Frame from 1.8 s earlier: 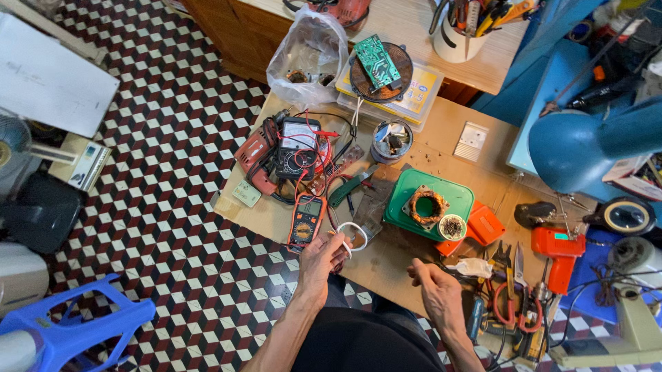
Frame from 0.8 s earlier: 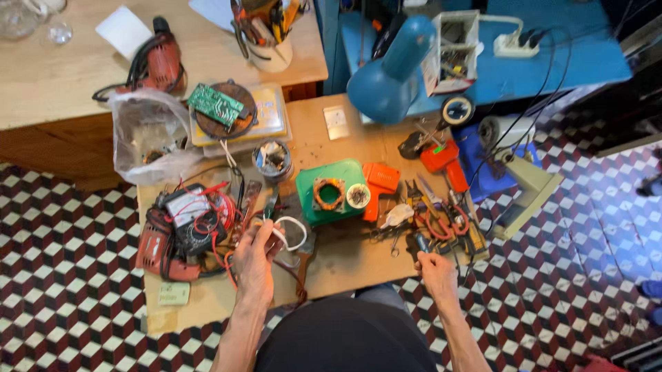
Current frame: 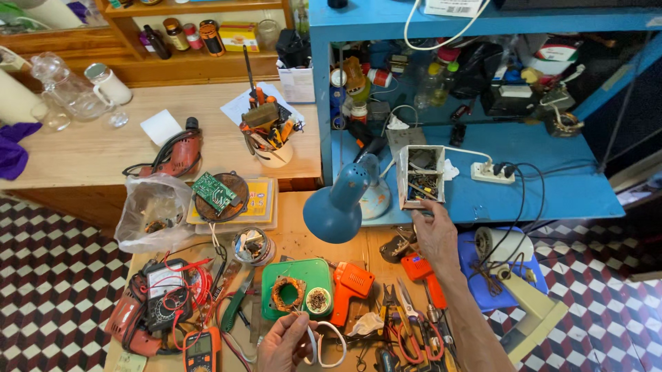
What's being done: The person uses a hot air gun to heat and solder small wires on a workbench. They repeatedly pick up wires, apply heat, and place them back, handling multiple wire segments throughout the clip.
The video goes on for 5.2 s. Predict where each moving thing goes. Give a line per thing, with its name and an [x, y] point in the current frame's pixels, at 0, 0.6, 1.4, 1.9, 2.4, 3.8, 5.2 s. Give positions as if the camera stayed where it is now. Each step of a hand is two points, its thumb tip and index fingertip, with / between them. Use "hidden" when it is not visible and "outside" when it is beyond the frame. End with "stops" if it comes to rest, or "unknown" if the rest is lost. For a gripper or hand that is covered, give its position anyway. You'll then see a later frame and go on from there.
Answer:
short white cable: [325, 343] [332, 318] [361, 279] hidden hidden [221, 330] [197, 323]
blue solder spool: [337, 77] [337, 77] [337, 77] [337, 77] [326, 95] [290, 268] [273, 266]
copper-wound motor stator: [288, 293] [288, 293] [288, 293] [288, 293] [288, 293] [288, 293] [259, 292]
left hand: [301, 317]/[303, 318] [309, 300]/[310, 305] [352, 274]/[354, 276] unknown
right hand: [415, 214]/[424, 204] [399, 194]/[403, 193] [353, 114]/[352, 104] [317, 102]/[330, 92] [326, 98]/[341, 87] [286, 277]/[293, 258] [291, 331]/[296, 321]

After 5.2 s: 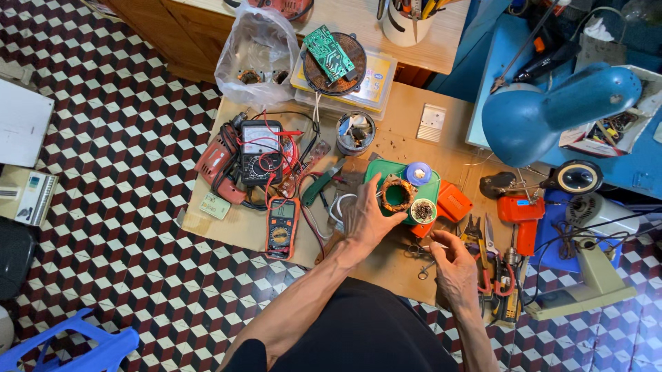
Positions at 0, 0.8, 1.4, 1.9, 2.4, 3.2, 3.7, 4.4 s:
short white cable: [338, 209] [332, 214] [327, 149] [323, 104] [327, 109] [352, 158] [351, 197] [412, 215]
blue solder spool: [419, 174] [419, 174] [419, 174] [419, 174] [419, 174] [396, 182] [386, 180] [386, 180]
copper-wound motor stator: [396, 194] [380, 182] [342, 112] [373, 86] [377, 83] [379, 76] stops
left hand: [403, 216]/[377, 174] [392, 199]/[360, 155] [356, 122]/[322, 81] [384, 98]/[363, 58] [396, 119]/[376, 77] [391, 196]/[406, 165] [367, 202]/[332, 154] [416, 202]/[417, 191]
right hand: [436, 246]/[435, 235] [425, 249]/[425, 239] [424, 263]/[425, 254] [424, 279]/[429, 271] [431, 270]/[435, 265] [447, 269]/[448, 262] [467, 173]/[458, 173] [388, 239]/[377, 233]

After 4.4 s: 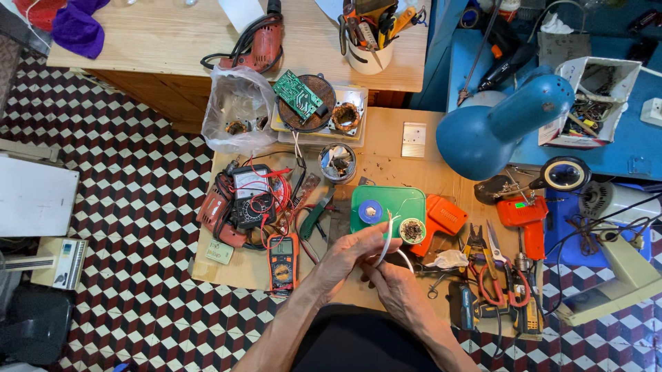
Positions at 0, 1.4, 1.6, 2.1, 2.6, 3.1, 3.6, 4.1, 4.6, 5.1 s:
short white cable: [389, 244] [377, 207] [377, 213] [364, 215] [364, 219] [354, 222] [352, 216] [354, 221] stops
orange soldering gun with vents: [445, 216] [445, 216] [445, 216] [445, 216] [432, 216] [448, 205] [489, 281] [454, 276] [450, 265] [450, 263]
left hand: [377, 236]/[386, 222] [410, 216]/[410, 215] [399, 209]/[398, 211] [382, 206]/[382, 211] [379, 206]/[378, 212] [371, 210]/[371, 215] [372, 213]/[373, 218] [380, 220]/[378, 225] stops
right hand: [368, 271]/[359, 265] [430, 203]/[421, 204] [442, 205]/[431, 208] [554, 224]/[535, 230] [416, 230]/[417, 236] [432, 215]/[429, 219] [453, 288]/[456, 278] [428, 283]/[432, 270] [419, 279]/[431, 260] [418, 271]/[429, 258]

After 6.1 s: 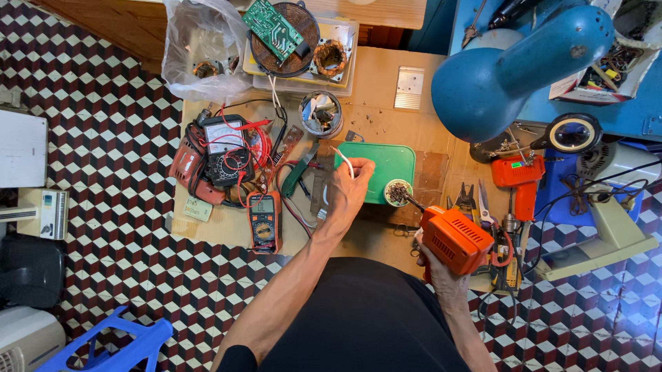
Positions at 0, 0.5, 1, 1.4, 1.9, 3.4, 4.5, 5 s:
short white cable: [348, 168] [344, 207] [365, 225] [374, 235] [375, 230] [385, 203] stops
left hand: [370, 165]/[366, 169] [345, 197]/[348, 196] [366, 208]/[375, 203] [380, 212]/[385, 210] [384, 206]/[386, 203] [387, 202]/[385, 201] stops
right hand: [420, 246]/[435, 229] [420, 245]/[433, 231] [422, 248]/[436, 232] [422, 247]/[432, 236] [422, 247]/[438, 231] [421, 250]/[427, 242] stops

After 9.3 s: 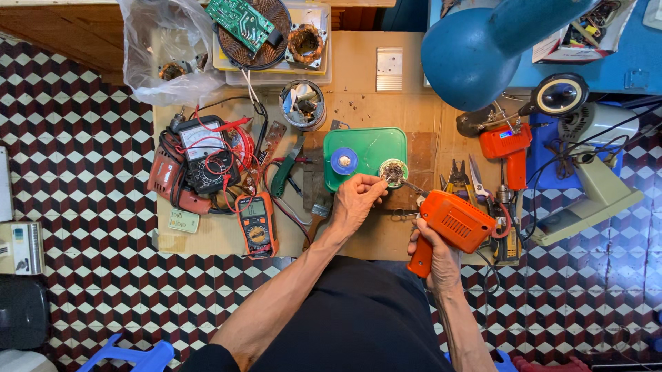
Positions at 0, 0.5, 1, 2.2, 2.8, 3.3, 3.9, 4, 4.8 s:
short white cable: [382, 184] [382, 184] [370, 206] [372, 218] [372, 217] [379, 211] [376, 212] [383, 214] [376, 232]
orange soldering gun with vents: [456, 221] [454, 221] [458, 221] [465, 220] [470, 231] [462, 222] [451, 221] [459, 228] [521, 195]
left hand: [384, 184]/[381, 184] [384, 183]/[382, 184] [380, 183]/[379, 183] [381, 191]/[380, 190] [379, 188]/[377, 186] [384, 188]/[384, 186] [376, 184]/[376, 178] [384, 187]/[384, 181] [365, 207]/[366, 198]
right hand: [420, 225]/[420, 222] [419, 225]/[419, 222] [423, 224]/[422, 217] [426, 220]/[426, 213] [431, 232]/[442, 224] [459, 240]/[486, 230] [462, 246]/[486, 226] [470, 253]/[498, 235] [496, 201]/[483, 200]

